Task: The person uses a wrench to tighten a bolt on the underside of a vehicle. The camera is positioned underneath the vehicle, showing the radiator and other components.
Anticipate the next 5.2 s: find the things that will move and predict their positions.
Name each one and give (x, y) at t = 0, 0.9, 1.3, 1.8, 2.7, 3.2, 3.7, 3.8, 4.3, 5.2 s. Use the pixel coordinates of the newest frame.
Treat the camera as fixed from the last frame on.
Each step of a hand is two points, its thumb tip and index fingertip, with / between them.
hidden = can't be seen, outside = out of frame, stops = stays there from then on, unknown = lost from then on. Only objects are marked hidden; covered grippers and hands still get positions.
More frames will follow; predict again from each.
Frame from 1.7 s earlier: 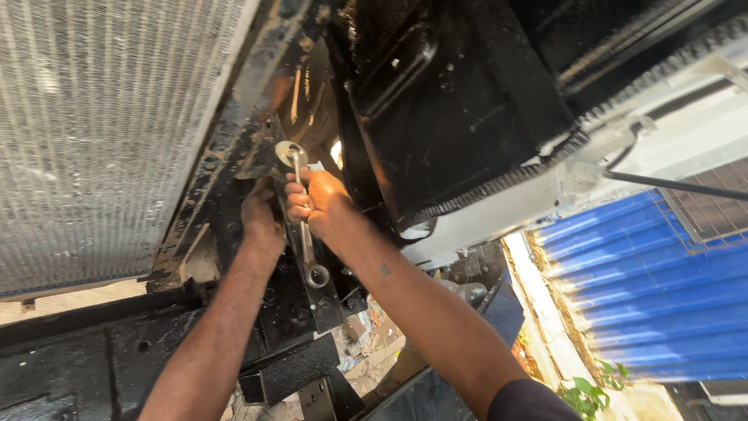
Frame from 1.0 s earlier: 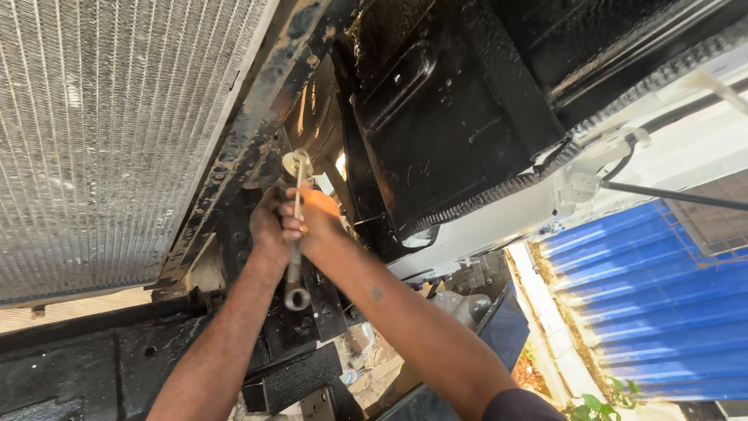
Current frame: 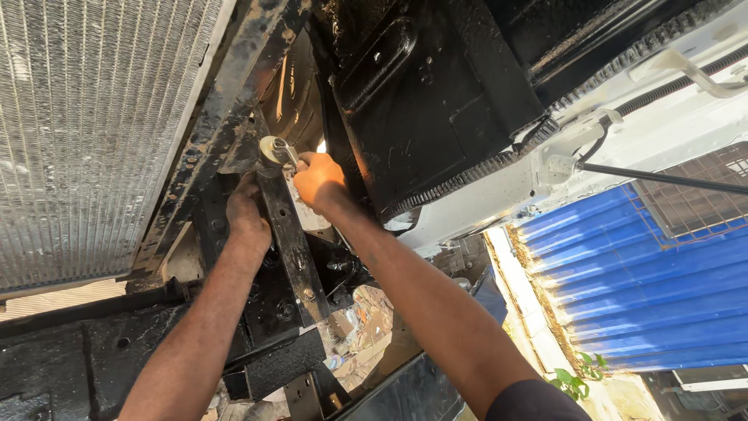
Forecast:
silver ring wrench: (304, 171) (283, 213) (241, 203) (300, 214) (303, 182) (290, 207) (281, 211) (282, 211) (282, 182) (338, 201)
left hand: (256, 184)/(265, 164) (244, 185)/(255, 171) (226, 197)/(230, 198) (250, 185)/(256, 169) (245, 182)/(257, 164) (246, 182)/(257, 168) (247, 182)/(259, 163) (248, 182)/(262, 166) (246, 211)/(262, 197) (266, 175)/(276, 161)
right hand: (299, 161)/(298, 157) (282, 190)/(263, 201) (250, 188)/(233, 201) (296, 194)/(290, 204) (306, 187)/(304, 170) (277, 184)/(276, 163) (281, 212)/(266, 217) (289, 227)/(272, 233) (262, 188)/(251, 192) (356, 241)/(344, 218)

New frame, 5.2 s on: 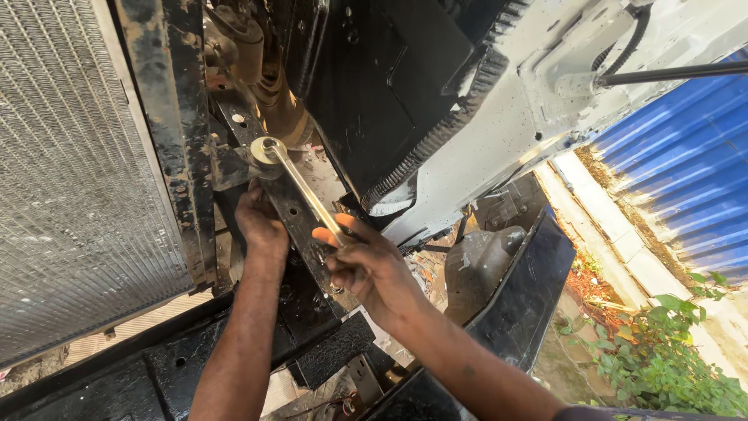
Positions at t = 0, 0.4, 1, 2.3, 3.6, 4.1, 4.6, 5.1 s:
silver ring wrench: (317, 208) (313, 204) (284, 206) (266, 211) (222, 215) (278, 223) (279, 223) (222, 217)
left hand: (258, 190)/(265, 172) (257, 190)/(266, 172) (257, 194)/(267, 174) (263, 203)/(275, 185) (260, 229)/(272, 206) (254, 199)/(266, 173) (256, 201)/(265, 177) (266, 241)/(271, 216)
right hand: (343, 250)/(333, 221) (338, 250)/(338, 227) (277, 276)/(290, 249) (257, 257)/(257, 256) (204, 245)/(207, 245) (294, 273)/(290, 275) (313, 278)/(289, 273) (196, 270)/(197, 263)

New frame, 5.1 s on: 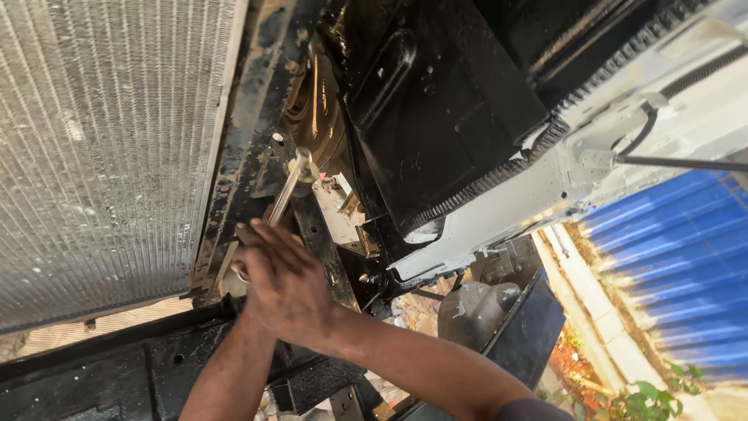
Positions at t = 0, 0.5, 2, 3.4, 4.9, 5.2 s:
silver ring wrench: (276, 212) (315, 230) (300, 222) (308, 230) (334, 227) (334, 228)
left hand: (292, 243)/(301, 222) (284, 206)/(295, 188) (283, 209)/(294, 199) (276, 210)/(288, 197) stops
right hand: (244, 254)/(246, 248) (323, 274)/(317, 277) (299, 264)/(296, 268) (322, 271)/(311, 276) (365, 282)/(363, 263) (367, 283)/(363, 266)

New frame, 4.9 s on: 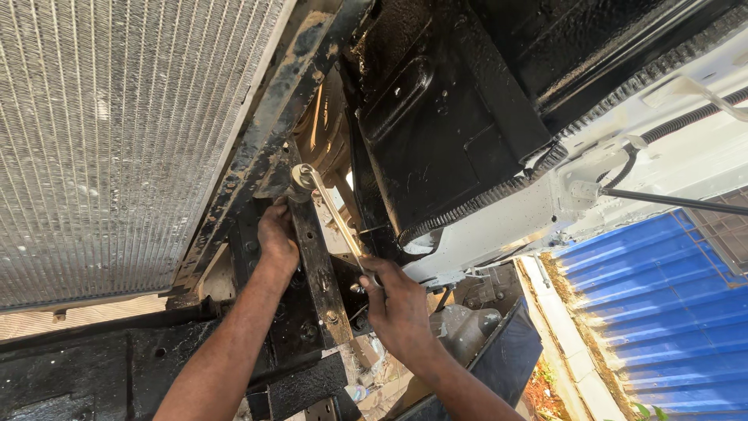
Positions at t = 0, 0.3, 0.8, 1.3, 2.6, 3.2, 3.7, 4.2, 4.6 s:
silver ring wrench: (341, 223) (341, 225) (316, 226) (262, 203) (323, 217) (275, 213) (317, 214) (293, 205) (304, 214)
left hand: (282, 206)/(292, 194) (281, 207)/(293, 193) (279, 206)/(290, 193) (284, 222)/(293, 218) (286, 206)/(300, 198) (279, 229)/(286, 213) (285, 208)/(300, 201) (280, 207)/(296, 203) (284, 235)/(297, 233)
right hand: (365, 277)/(365, 260) (367, 279)/(364, 263) (321, 279)/(323, 263) (242, 242)/(239, 233) (315, 281)/(312, 278) (211, 259)/(217, 261) (298, 270)/(292, 271) (239, 255)/(244, 259) (255, 266)/(257, 267)

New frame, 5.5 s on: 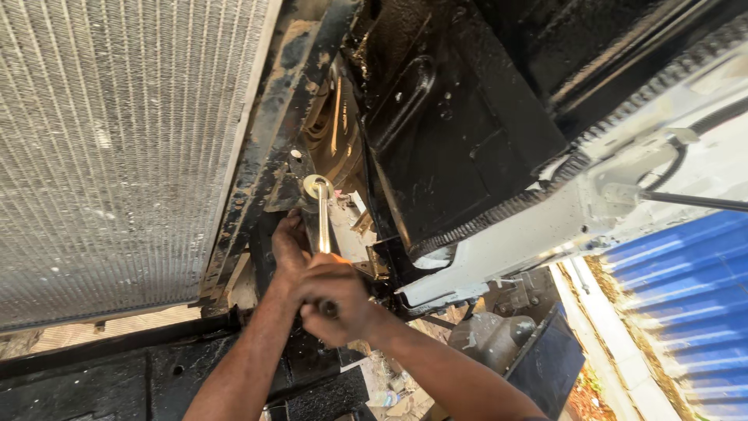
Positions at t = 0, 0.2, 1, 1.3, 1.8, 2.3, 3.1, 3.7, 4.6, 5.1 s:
silver ring wrench: (324, 242) (288, 226) (335, 241) (283, 228) (322, 241) (287, 229) (338, 240) (289, 226) (330, 240) (309, 235)
left hand: (298, 222)/(306, 209) (292, 234)/(300, 220) (300, 220)/(313, 210) (286, 230)/(300, 236) (300, 216)/(314, 220) (291, 225)/(302, 230) (300, 218)/(314, 208) (283, 234)/(296, 220) (302, 219)/(316, 203) (301, 225)/(314, 215)
right hand: (311, 305)/(301, 303) (227, 284)/(233, 285) (326, 307)/(321, 307) (218, 281)/(227, 286) (301, 307)/(311, 310) (234, 282)/(237, 285) (338, 305)/(334, 306) (233, 278)/(240, 282) (313, 298)/(310, 302) (263, 297)/(260, 299)

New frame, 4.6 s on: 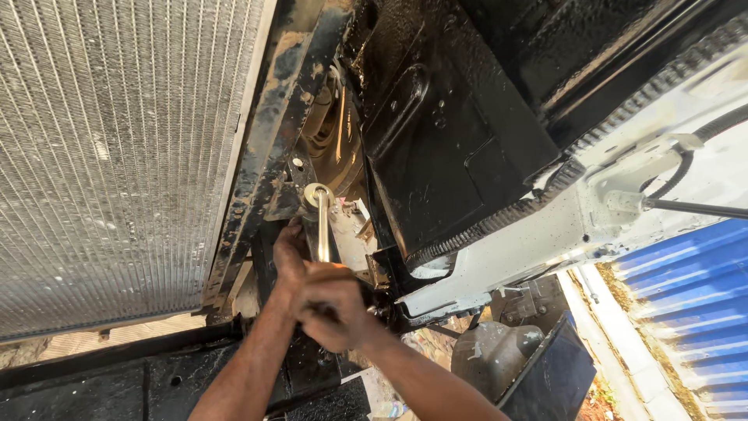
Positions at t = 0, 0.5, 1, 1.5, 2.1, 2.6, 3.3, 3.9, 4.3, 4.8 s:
silver ring wrench: (323, 249) (300, 245) (342, 246) (348, 246) (324, 246) (288, 239) (311, 243) (318, 247) (312, 247) (311, 247)
left hand: (298, 228)/(313, 211) (297, 234)/(310, 224) (297, 226)/(308, 210) (298, 227)/(308, 211) (296, 229)/(308, 217) (266, 256)/(279, 260) (285, 240)/(304, 230) (295, 237)/(311, 224) (286, 241)/(301, 226) (298, 243)/(312, 230)
right hand: (305, 309)/(303, 313) (253, 309)/(251, 311) (357, 312)/(354, 313) (367, 310)/(360, 311) (315, 286)/(303, 294) (232, 300)/(234, 299) (266, 294)/(267, 298) (293, 304)/(293, 307) (274, 304)/(275, 306) (273, 306)/(270, 307)

